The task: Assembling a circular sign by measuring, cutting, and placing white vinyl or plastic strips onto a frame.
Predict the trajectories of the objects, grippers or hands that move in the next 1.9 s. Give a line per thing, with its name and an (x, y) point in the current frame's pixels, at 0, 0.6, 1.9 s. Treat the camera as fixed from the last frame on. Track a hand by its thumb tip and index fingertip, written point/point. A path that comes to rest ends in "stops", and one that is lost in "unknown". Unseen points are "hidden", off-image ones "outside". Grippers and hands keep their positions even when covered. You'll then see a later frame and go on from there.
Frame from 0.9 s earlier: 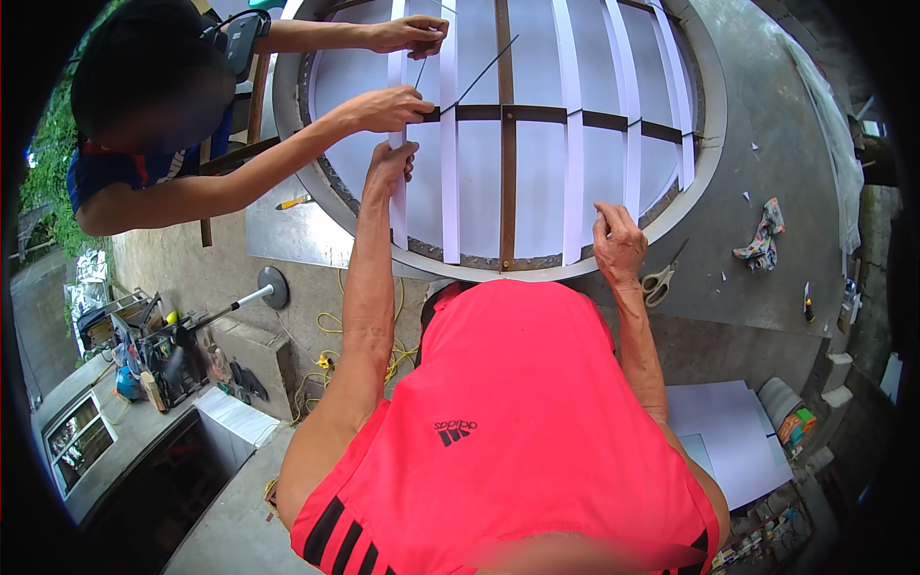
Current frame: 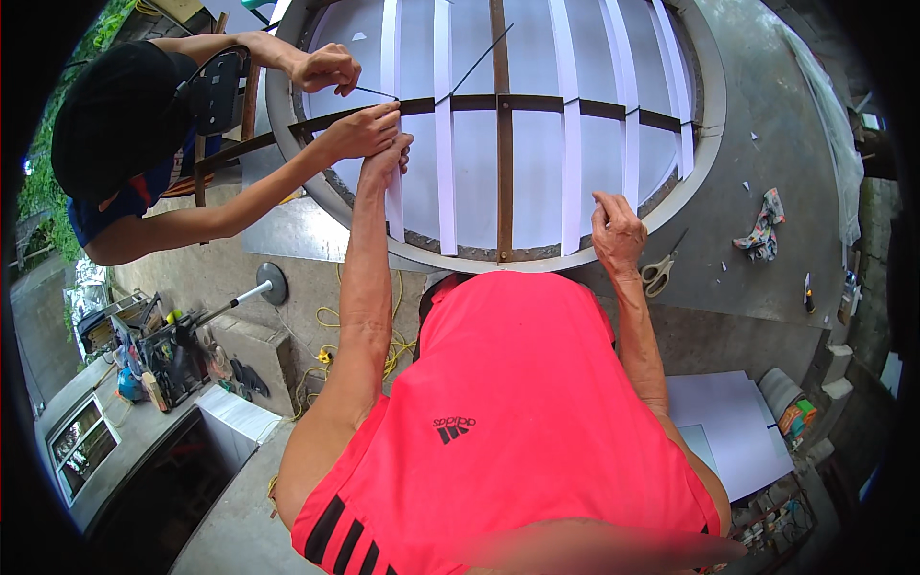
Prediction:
left hand: (413, 138)/(406, 145) (412, 138)/(406, 144) (413, 164)/(399, 156)
right hand: (603, 206)/(598, 195) (605, 206)/(599, 194) (737, 260)/(738, 253)

